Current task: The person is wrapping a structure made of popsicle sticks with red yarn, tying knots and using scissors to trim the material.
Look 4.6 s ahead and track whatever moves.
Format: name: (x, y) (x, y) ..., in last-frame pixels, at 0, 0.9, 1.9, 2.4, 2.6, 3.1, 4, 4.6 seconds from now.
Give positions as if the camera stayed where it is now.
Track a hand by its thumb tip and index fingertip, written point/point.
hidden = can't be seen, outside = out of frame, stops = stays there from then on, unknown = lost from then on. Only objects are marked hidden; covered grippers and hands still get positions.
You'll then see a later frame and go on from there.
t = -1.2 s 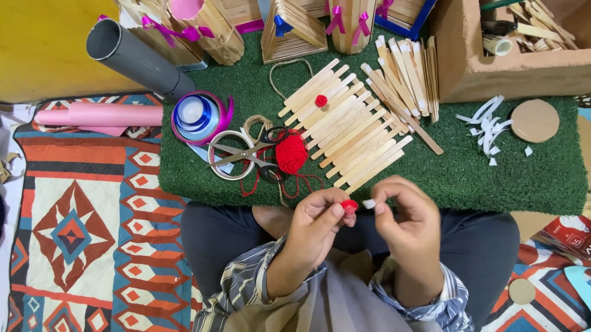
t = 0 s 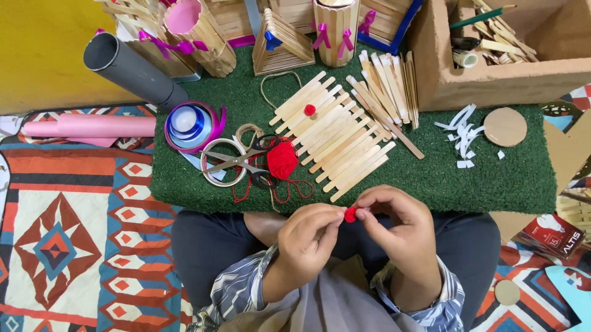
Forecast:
small red yarn flower: (350, 215) (335, 213) (330, 204) (336, 201) (335, 201) (345, 203) (334, 203) (338, 220)
left hand: (339, 221)/(340, 213) (328, 218)/(321, 204) (327, 209)/(324, 203) (326, 223)/(332, 206) (320, 222)/(331, 206) (327, 231)/(341, 209) (321, 227)/(327, 206) (326, 222)/(334, 213)
right hand: (359, 216)/(361, 206) (341, 221)/(343, 212) (340, 213)/(343, 209) (340, 209)/(342, 199) (340, 211)/(343, 201) (348, 207)/(352, 203) (341, 214)/(340, 207) (344, 224)/(342, 214)

